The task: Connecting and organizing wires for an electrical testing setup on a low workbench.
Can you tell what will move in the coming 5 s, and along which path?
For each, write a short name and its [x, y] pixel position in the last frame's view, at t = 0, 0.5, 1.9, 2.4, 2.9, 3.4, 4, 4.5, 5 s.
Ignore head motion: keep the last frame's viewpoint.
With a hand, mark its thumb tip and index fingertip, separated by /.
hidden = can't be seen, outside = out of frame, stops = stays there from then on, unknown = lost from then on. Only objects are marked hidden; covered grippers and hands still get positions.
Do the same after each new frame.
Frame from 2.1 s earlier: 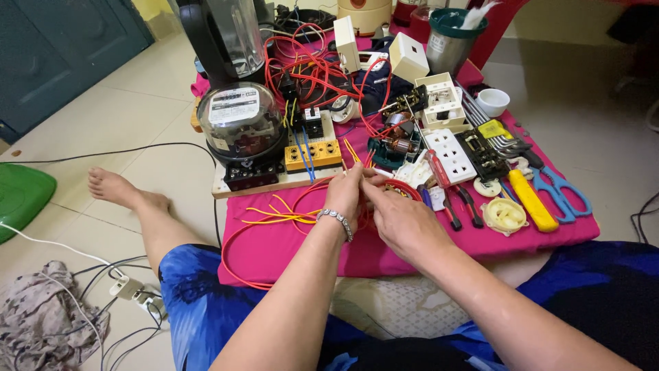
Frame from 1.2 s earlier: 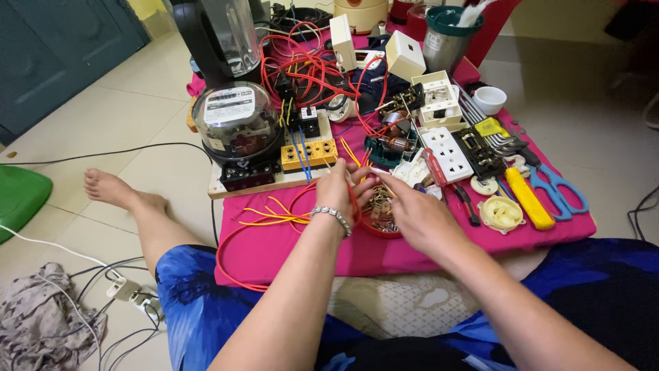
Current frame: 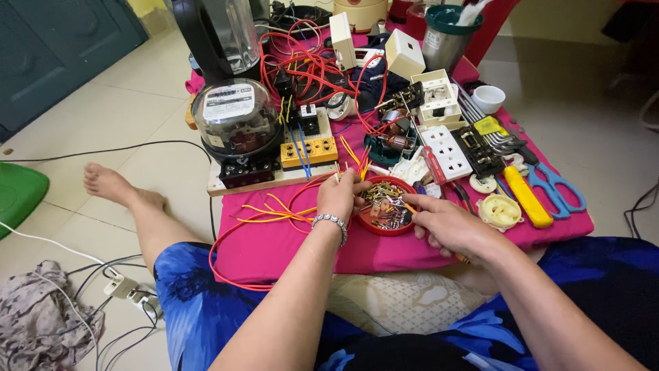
long red-handled screwdriver: [425, 149] [425, 149] [425, 149] [438, 162] [436, 172] [422, 149] [419, 152] [466, 148] [466, 131]
orange-handled tool: [416, 213] hidden [428, 189] [438, 212] stops
left hand: [351, 171]/[358, 180] [351, 171]/[358, 180] [351, 171]/[358, 181] [354, 171]/[357, 179] [353, 164]/[364, 172] [383, 171]/[387, 179] [376, 167]/[380, 191] [372, 172]/[368, 165] [368, 178]/[367, 174]
right hand: [419, 217]/[411, 200] [404, 208]/[392, 187] [425, 200]/[430, 197] [431, 180]/[450, 166] [436, 188]/[428, 178] [396, 180]/[399, 177] [391, 187]/[397, 176] [439, 173]/[445, 171] [440, 158]/[449, 155]

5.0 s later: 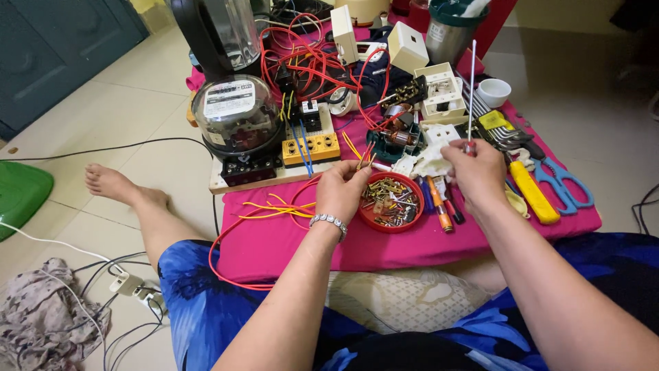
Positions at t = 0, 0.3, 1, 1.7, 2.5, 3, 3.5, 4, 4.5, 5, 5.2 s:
long red-handled screwdriver: [470, 124] [452, 129] [426, 131] [428, 120] [425, 228] [423, 227] [423, 226] [427, 233] [424, 229] stops
white three-outlet socket strip: [443, 141] [439, 139] [444, 136] [452, 145] [462, 156] stops
crumpled white rag: [424, 162] [419, 159] [409, 163] [411, 162] [419, 160] stops
left hand: [369, 173]/[369, 168] [368, 174]/[369, 168] [372, 179]/[372, 174] [372, 180]/[369, 172] [353, 173]/[356, 178] stops
right hand: [444, 151]/[452, 148] [438, 158]/[442, 150] [416, 156]/[416, 151] [421, 141]/[422, 133] [440, 254]/[434, 232] [440, 248]/[433, 228] [444, 245]/[430, 231] [454, 239]/[430, 236] [445, 243]/[426, 231] [439, 254]/[434, 230] [446, 245]/[431, 230]

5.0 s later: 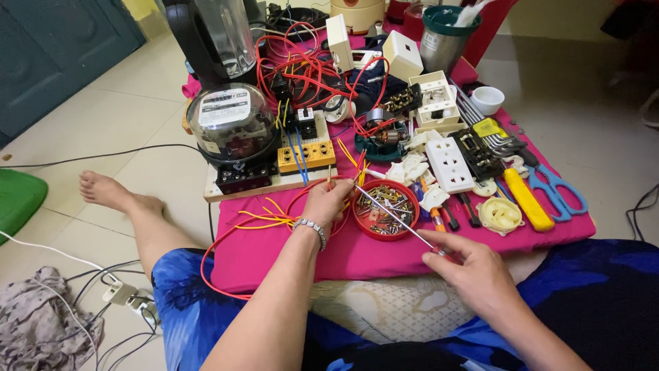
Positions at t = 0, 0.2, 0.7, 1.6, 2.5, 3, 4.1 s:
right hand: [428, 261]/[424, 237] [436, 252]/[421, 237] [437, 251]/[427, 242] [433, 262]/[428, 241] [441, 243]/[427, 241] [439, 243]/[432, 262] [441, 244]/[432, 262]

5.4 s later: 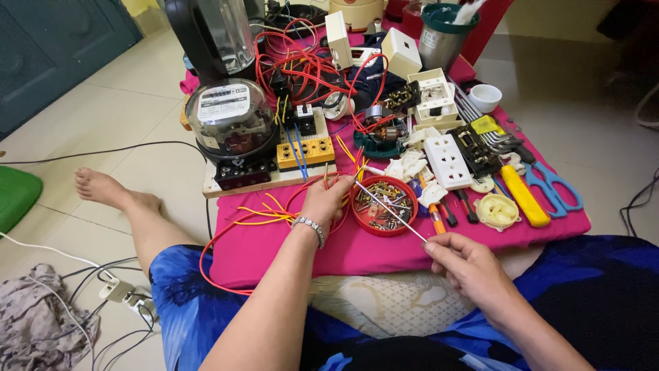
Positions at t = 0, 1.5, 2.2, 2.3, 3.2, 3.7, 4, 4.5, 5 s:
long red-handled screwdriver: [414, 232] [432, 220] [422, 230] stops
left hand: [349, 178]/[353, 182] [344, 179]/[353, 168] [350, 182]/[350, 180] [352, 179]/[354, 178] stops
right hand: [433, 247]/[424, 247] [446, 239]/[439, 238] [435, 248]/[429, 243] [434, 248]/[429, 243] [435, 248]/[427, 244] [440, 238]/[416, 250] [437, 240]/[417, 249] [424, 249]/[426, 234] [438, 244]/[424, 240]

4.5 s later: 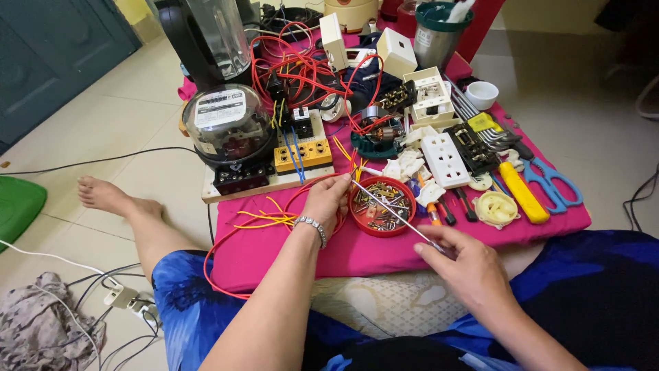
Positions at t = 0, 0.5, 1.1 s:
right hand: [420, 250]/[422, 233] [434, 244]/[421, 240] [431, 253]/[426, 240]

